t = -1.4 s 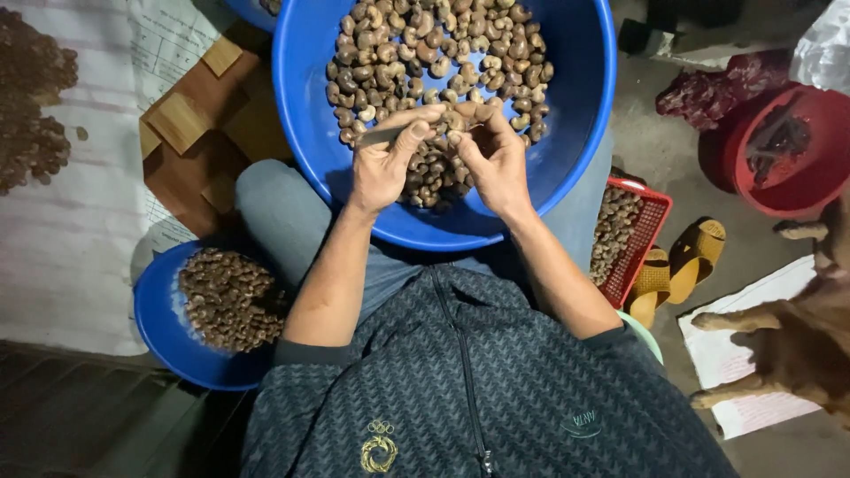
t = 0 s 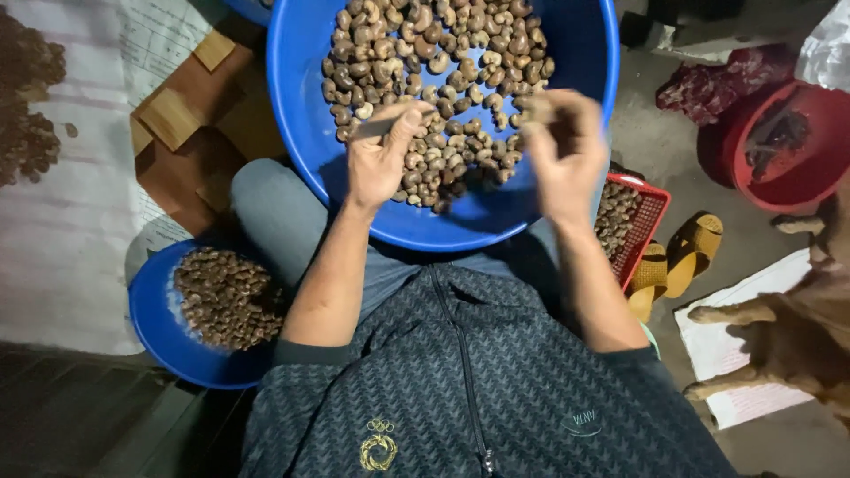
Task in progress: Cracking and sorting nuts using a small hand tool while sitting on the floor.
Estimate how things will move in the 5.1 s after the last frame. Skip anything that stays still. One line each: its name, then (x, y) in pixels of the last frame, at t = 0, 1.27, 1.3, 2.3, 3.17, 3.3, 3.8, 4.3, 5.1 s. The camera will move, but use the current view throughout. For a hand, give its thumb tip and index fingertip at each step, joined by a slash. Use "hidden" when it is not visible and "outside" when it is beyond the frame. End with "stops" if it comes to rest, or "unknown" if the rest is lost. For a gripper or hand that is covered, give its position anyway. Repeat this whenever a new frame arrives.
small metal knife: (382, 126) (362, 119) (360, 119) (383, 136) (382, 139) (380, 138) (383, 140) (386, 145) (377, 145)
left hand: (412, 115)/(425, 110) (393, 109)/(398, 97) (393, 109)/(398, 96) (417, 123)/(433, 111) (418, 127)/(432, 117) (411, 125)/(427, 114) (417, 131)/(429, 121) (427, 137)/(442, 128) (413, 137)/(428, 124)
right hand: (524, 116)/(544, 95) (515, 63)/(515, 32) (514, 62)/(516, 30) (443, 133)/(453, 117) (447, 139)/(450, 108) (446, 141)/(448, 108) (450, 137)/(457, 116) (450, 137)/(462, 118) (464, 132)/(467, 118)

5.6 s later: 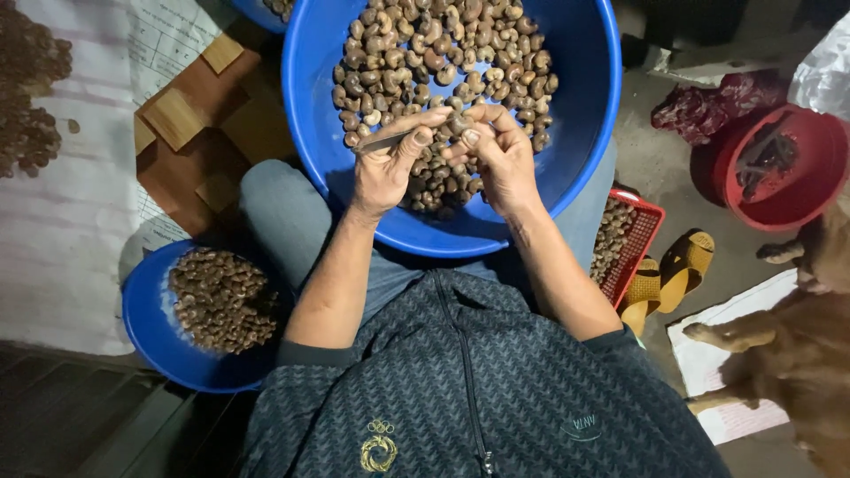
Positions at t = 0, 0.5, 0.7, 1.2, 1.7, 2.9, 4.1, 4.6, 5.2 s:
small metal knife: (390, 139) (388, 139) (395, 141) (397, 142) (398, 143) (392, 140) (357, 115) (349, 115) (363, 121)
left hand: (425, 134)/(440, 121) (424, 125)/(438, 113) (434, 129)/(445, 115) (435, 131)/(446, 117) (440, 132)/(452, 119) (430, 130)/(444, 119) (383, 109)/(384, 90) (374, 106)/(381, 86) (394, 117)/(401, 98)
right hand: (472, 132)/(473, 117) (465, 131)/(463, 111) (466, 127)/(457, 107) (454, 136)/(450, 111) (450, 137)/(449, 112) (451, 137)/(456, 101) (617, 228)/(632, 217) (525, 109)/(519, 78) (473, 88)/(463, 73)

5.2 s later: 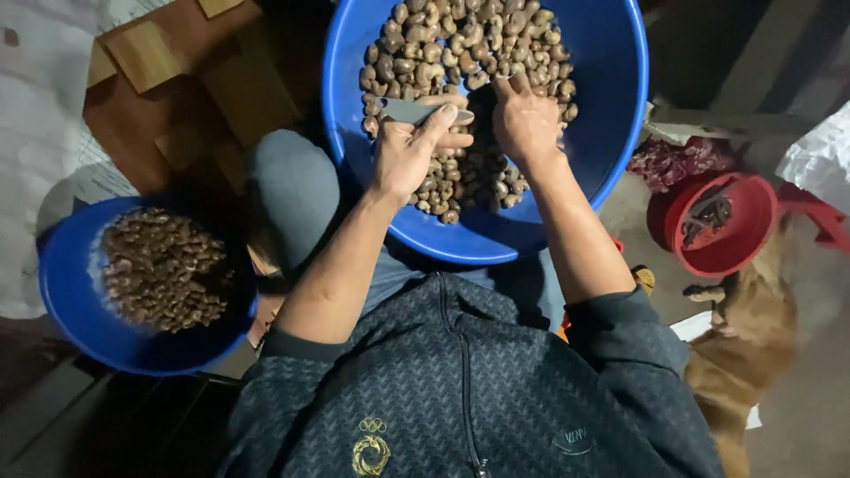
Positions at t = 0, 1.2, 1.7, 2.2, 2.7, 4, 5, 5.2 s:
small metal knife: (417, 113) (457, 143) (454, 150) (450, 146) (451, 147) (452, 145) (456, 149) (457, 150)
left hand: (451, 116)/(459, 98) (491, 142)/(507, 130) (496, 153)/(510, 141) (492, 151)/(501, 142) (492, 149)/(502, 140) (493, 143)/(504, 133) (500, 152)/(510, 142) (498, 150)/(511, 142)
right hand: (508, 103)/(501, 86) (512, 148)/(511, 121) (500, 154)/(512, 122) (497, 158)/(511, 125) (491, 159)/(507, 127) (490, 155)/(506, 132) (499, 157)/(508, 124) (502, 157)/(507, 122)

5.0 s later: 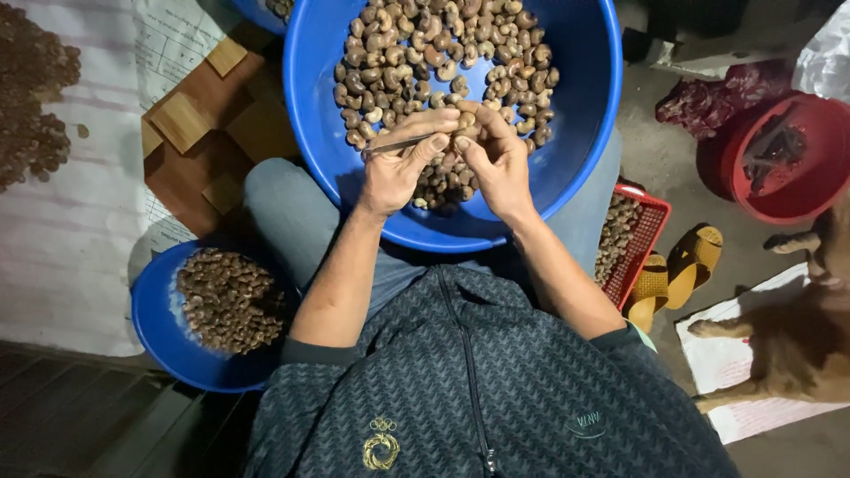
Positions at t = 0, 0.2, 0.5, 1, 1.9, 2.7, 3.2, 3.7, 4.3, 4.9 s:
small metal knife: (402, 143) (402, 144) (402, 147) (399, 141) (370, 116) (353, 115) (360, 123) (384, 132) (386, 137) (390, 139)
brown cashew nut: hidden hidden hidden hidden hidden hidden (432, 93) (442, 119) stops
left hand: (447, 137)/(456, 125) (445, 135)/(456, 124) (448, 138)/(455, 122) (443, 133)/(451, 119) (397, 107)/(403, 90) (371, 101)/(384, 87) (389, 111)/(400, 95) (418, 122)/(430, 113) (420, 125)/(433, 113) (425, 128)/(436, 114)
right hand: (459, 141)/(461, 106) (462, 140)/(461, 104) (467, 143)/(459, 105) (460, 149)/(453, 110) (627, 227)/(643, 210) (445, 82)/(444, 56) (430, 109)/(431, 80) (439, 135)/(446, 105) (448, 131)/(445, 101) (452, 132)/(445, 104)

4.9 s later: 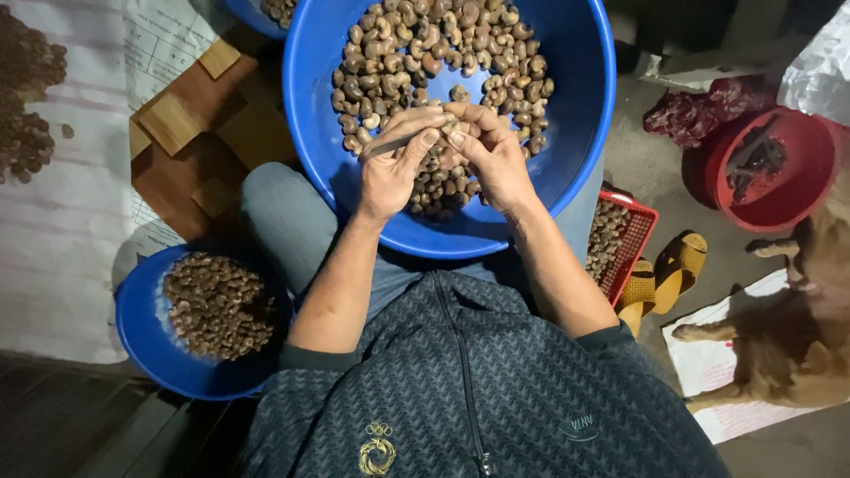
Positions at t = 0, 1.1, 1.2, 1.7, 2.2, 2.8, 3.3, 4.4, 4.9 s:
small metal knife: (398, 142) (396, 140) (396, 139) (397, 138) (398, 139) (399, 145) (396, 142) (372, 124) (349, 118)
brown cashew nut: (450, 125) (448, 130) (448, 129) (449, 125) (449, 125) (456, 120) (459, 120) (638, 138) hidden
left hand: (434, 131)/(445, 118) (433, 128)/(442, 119) (433, 129)/(443, 120) (432, 128)/(445, 117) (433, 129)/(445, 117) (437, 134)/(448, 120) (427, 130)/(440, 114) (400, 113)/(408, 102) (372, 105)/(385, 92)
right hand: (458, 137)/(451, 108) (442, 140)/(451, 110) (443, 141)/(453, 112) (451, 138)/(449, 121) (450, 134)/(446, 116) (457, 131)/(457, 110) (465, 129)/(460, 108) (627, 146)/(651, 135) (623, 217)/(638, 208)

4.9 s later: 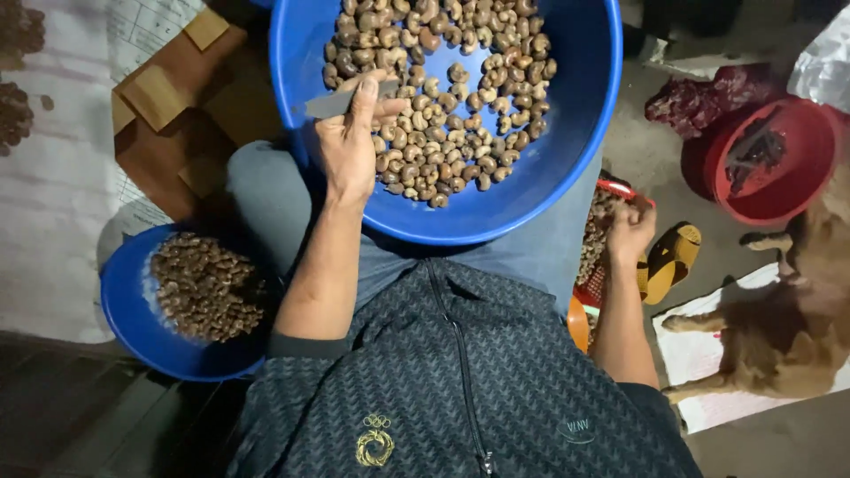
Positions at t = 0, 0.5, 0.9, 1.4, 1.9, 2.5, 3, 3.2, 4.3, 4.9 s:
small metal knife: (345, 101) (322, 105) (334, 104) (356, 114) (382, 126) (385, 128) (378, 127) (380, 126) (382, 130) (372, 123)
brown cashew nut: hidden hidden hidden (435, 94) (443, 104) (437, 116) (438, 114) (443, 111) (444, 112) (433, 112)
left hand: (370, 87)/(383, 74) (342, 86)/(353, 59) (356, 91)/(369, 71) (389, 98)/(399, 80) (416, 115)/(433, 104) (423, 119)/(433, 109) (414, 118)/(429, 106) (415, 121)/(430, 108) (423, 117)/(434, 106) (405, 114)/(421, 102)
right hand: (622, 207)/(638, 198) (476, 82)/(466, 59) (427, 56)/(421, 22) (433, 91)/(423, 76) (444, 119)/(442, 82) (430, 134)/(439, 92) (433, 134)/(441, 95) (439, 128)/(447, 92) (437, 131)/(450, 89) (431, 135)/(442, 93)

